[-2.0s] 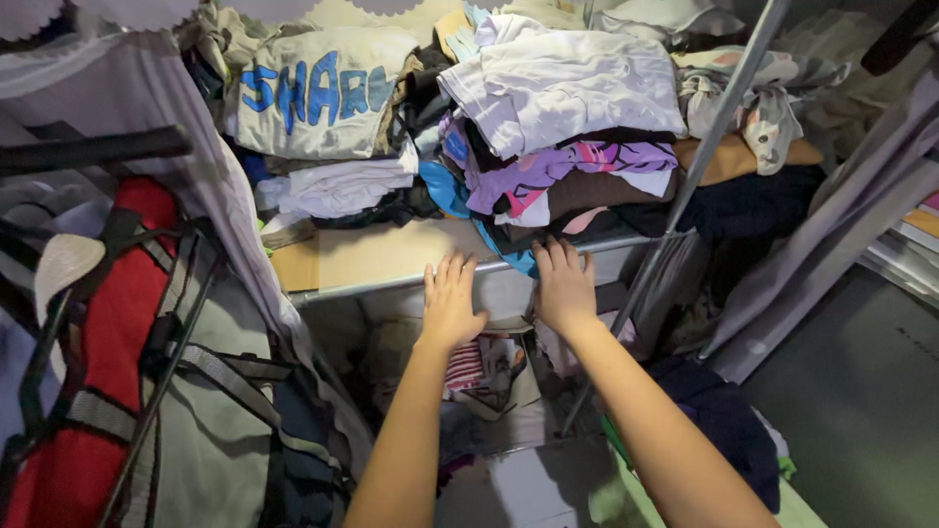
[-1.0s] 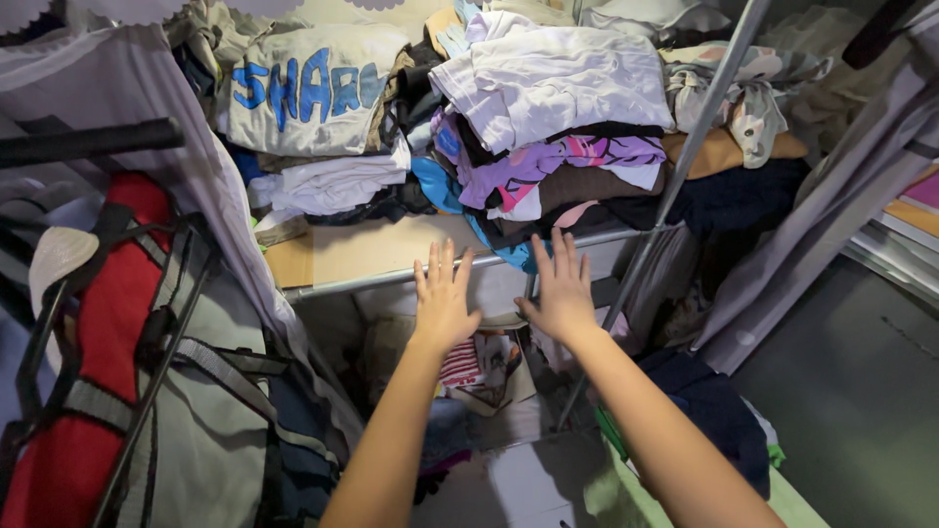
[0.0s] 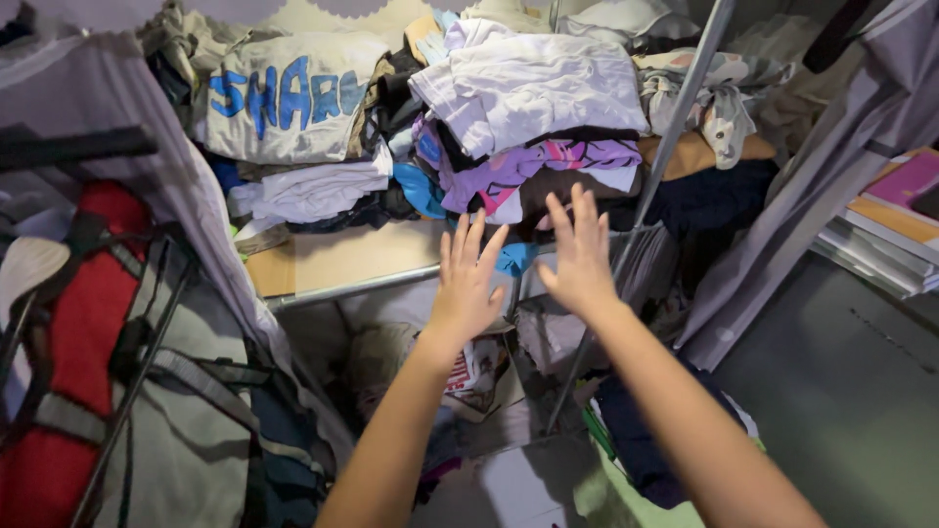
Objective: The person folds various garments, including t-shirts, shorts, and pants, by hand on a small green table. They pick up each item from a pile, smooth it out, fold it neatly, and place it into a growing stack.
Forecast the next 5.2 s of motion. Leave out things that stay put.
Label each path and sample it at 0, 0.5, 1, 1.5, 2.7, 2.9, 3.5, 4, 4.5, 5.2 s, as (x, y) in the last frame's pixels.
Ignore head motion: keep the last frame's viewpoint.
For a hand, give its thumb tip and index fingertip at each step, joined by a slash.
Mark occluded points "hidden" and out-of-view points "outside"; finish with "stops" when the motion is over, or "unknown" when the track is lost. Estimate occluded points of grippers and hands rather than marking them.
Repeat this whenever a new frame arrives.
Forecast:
white t-shirt: (536, 88) (536, 88) (535, 84) (538, 81) (680, 432) (670, 422) (753, 412) (862, 455) outside outside
left hand: (502, 289)/(504, 226) (508, 122)/(483, 74) (495, 95)/(432, 73) (493, 57)/(478, 55) (615, 281)/(613, 253) (638, 259)/(648, 235) (703, 235)/(719, 214) (775, 258)/(797, 253) (803, 294)/(817, 292) (662, 398)/(663, 395)
right hand: (537, 267)/(554, 196) (537, 148)/(560, 84) (519, 156)/(540, 96) (527, 166)/(549, 100) (694, 348)/(678, 333) (732, 422)/(711, 370) outside outside outside outside

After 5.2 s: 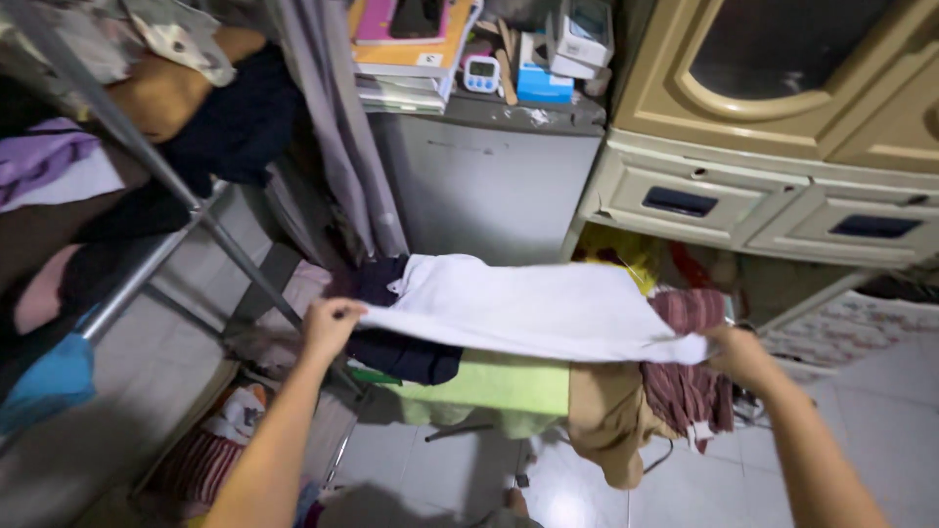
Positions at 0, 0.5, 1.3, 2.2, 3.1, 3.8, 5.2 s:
white t-shirt: (528, 311) (524, 336) (521, 303) (519, 339) (529, 349) (537, 338) (535, 365)
left hand: (359, 312)/(360, 309) (381, 347)/(389, 333) (377, 269)/(382, 260) (377, 358)/(377, 337) (433, 268)/(412, 267) (418, 257)/(417, 249) (414, 340)/(398, 328)
right hand: (706, 362)/(699, 333) (668, 372)/(665, 371) (674, 284)/(670, 285) (662, 365)/(682, 357) (613, 297)/(631, 287) (644, 285)/(644, 286) (661, 346)/(677, 343)

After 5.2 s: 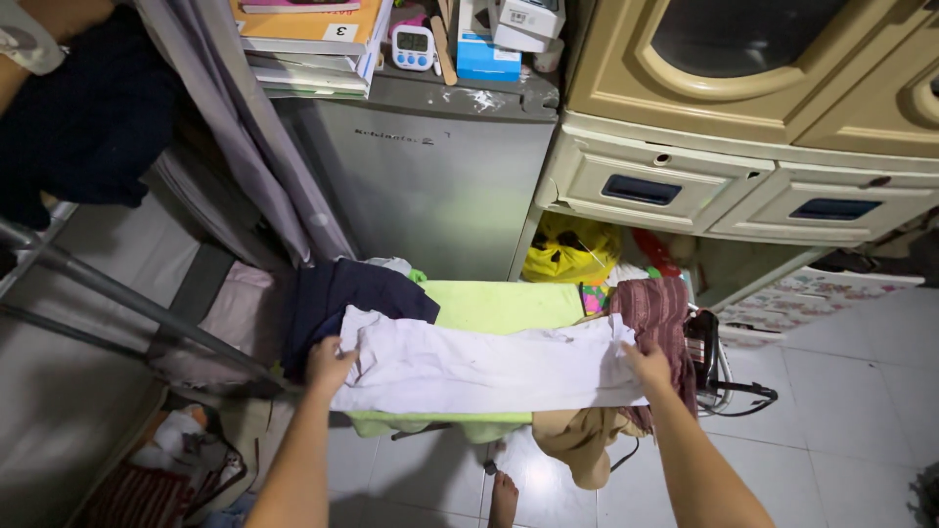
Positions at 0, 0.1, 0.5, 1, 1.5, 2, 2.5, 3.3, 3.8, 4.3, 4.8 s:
white t-shirt: (491, 367) (490, 366) (484, 371) (466, 369) (398, 358) (395, 364) (399, 360) (479, 252) (462, 352) (470, 348) (477, 330)
left hand: (360, 349)/(342, 335) (367, 341)/(345, 319) (367, 334)/(363, 319) (354, 339)/(350, 318) (350, 329)/(362, 327) (332, 352)/(317, 327) (390, 334)/(389, 312) (457, 222)/(455, 219) (448, 392)/(446, 381) (448, 365)/(442, 355) (448, 316)/(441, 308)
right hand: (621, 339)/(638, 333) (609, 351)/(640, 341) (598, 368)/(633, 361) (587, 348)/(589, 339) (373, 362)/(385, 315) (458, 365)/(475, 343) (457, 359)/(448, 334) (531, 225)/(528, 210) (508, 398)/(497, 391) (503, 366)/(506, 342) (508, 332)/(506, 320)

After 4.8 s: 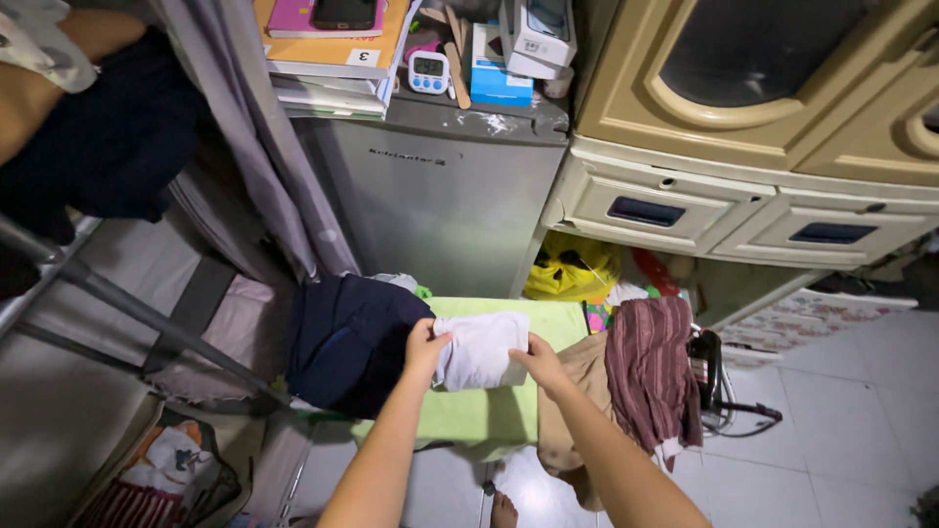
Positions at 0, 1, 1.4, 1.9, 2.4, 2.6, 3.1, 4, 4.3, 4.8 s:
navy blue garment: (357, 346) (357, 346) (348, 336) (334, 348) (324, 343) (315, 327) (306, 337) (332, 335) (354, 342) (354, 342)
left hand: (451, 336)/(445, 328) (455, 359)/(446, 358) (394, 362)/(379, 345) (315, 377)/(293, 378) (325, 355)/(326, 354) (324, 312)/(322, 301) (306, 377)/(287, 370) (344, 369)/(316, 354) (466, 367)/(457, 348) (535, 381)/(527, 370)
right hand: (511, 352)/(509, 340) (495, 363)/(504, 359) (493, 360)/(510, 329) (400, 401)/(409, 386) (379, 371)/(378, 389) (382, 338)/(376, 342) (380, 367)/(389, 339) (423, 365)/(438, 342) (513, 373)/(528, 349) (566, 402)/(575, 383)

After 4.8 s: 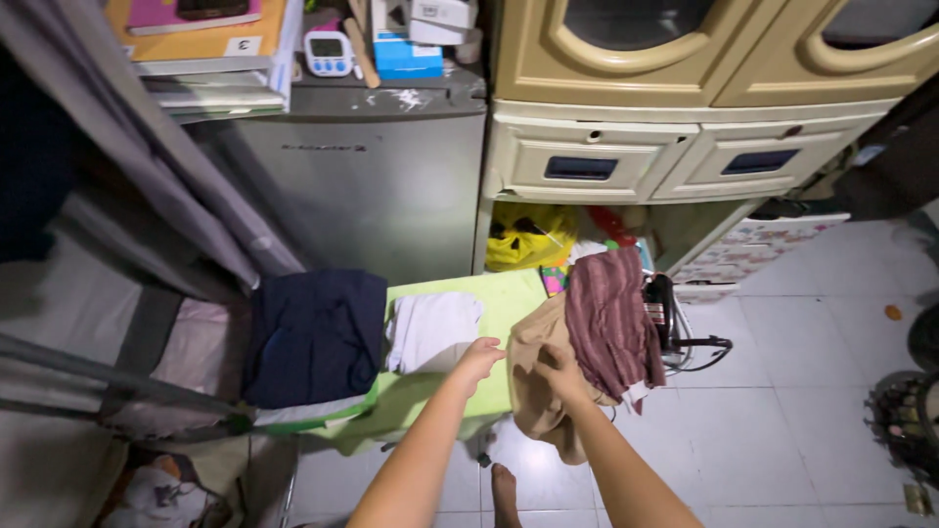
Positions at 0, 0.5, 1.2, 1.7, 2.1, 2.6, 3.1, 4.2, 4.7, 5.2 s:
tan shorts: (546, 370) (535, 384) (518, 302) (429, 351) (358, 427) (376, 381) (328, 312) (358, 380) (327, 364) (429, 308)
left hand: (505, 352)/(497, 342) (538, 305)/(538, 299) (468, 231)/(476, 208) (384, 252)/(403, 208) (250, 310)/(277, 249) (146, 349)/(153, 293) (175, 363)/(152, 326) (280, 347)/(252, 316) (174, 282)/(96, 252) (351, 349)/(391, 361)
right hand: (537, 365)/(544, 346) (561, 345)/(551, 336) (602, 309)/(636, 309) (489, 282)/(464, 280) (403, 354)/(376, 352) (445, 302)/(432, 301) (486, 265)/(473, 255) (436, 412)/(380, 282) (357, 373)/(347, 359) (352, 326)/(337, 303)

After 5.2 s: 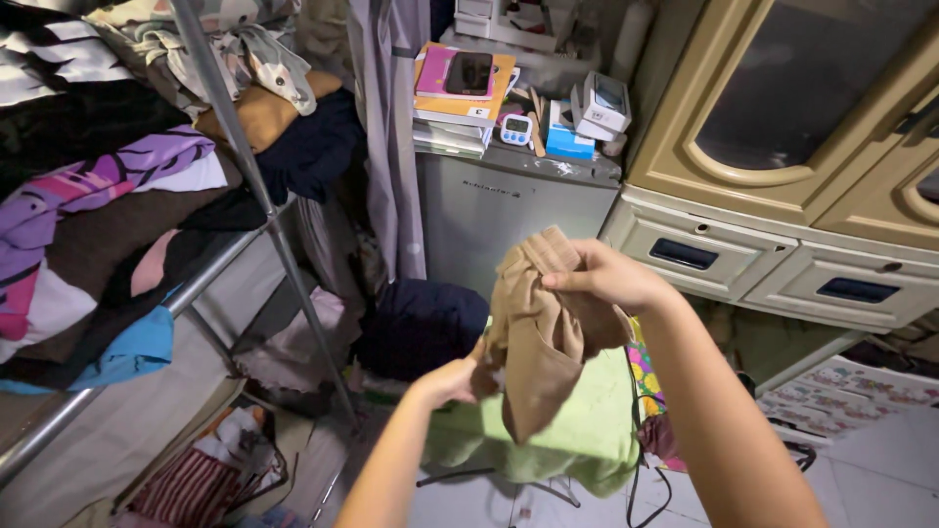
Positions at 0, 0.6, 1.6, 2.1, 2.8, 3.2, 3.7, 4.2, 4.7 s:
tan shorts: (546, 326) (534, 314) (638, 349) (653, 391) (622, 404) (624, 410) (710, 372) (715, 408) (691, 390)
maroon striped garment: (657, 434) (657, 434) hidden hidden (690, 390) (686, 401) (809, 343) (903, 389) (764, 349)
left hand: (481, 337)/(500, 363) (471, 310)/(459, 286) (562, 273)/(554, 259) (593, 360)/(593, 336) (599, 411)/(564, 396) (610, 409)/(605, 410) (685, 359)/(680, 341) (702, 428)/(684, 381) (694, 350)/(692, 346)
right hand: (546, 282)/(532, 270) (598, 279)/(605, 272) (726, 349)/(731, 301) (703, 387)/(728, 344) (673, 412)/(689, 396) (686, 398)/(691, 398) (828, 357)/(839, 345) (916, 385)/(934, 372) (831, 346)/(824, 333)

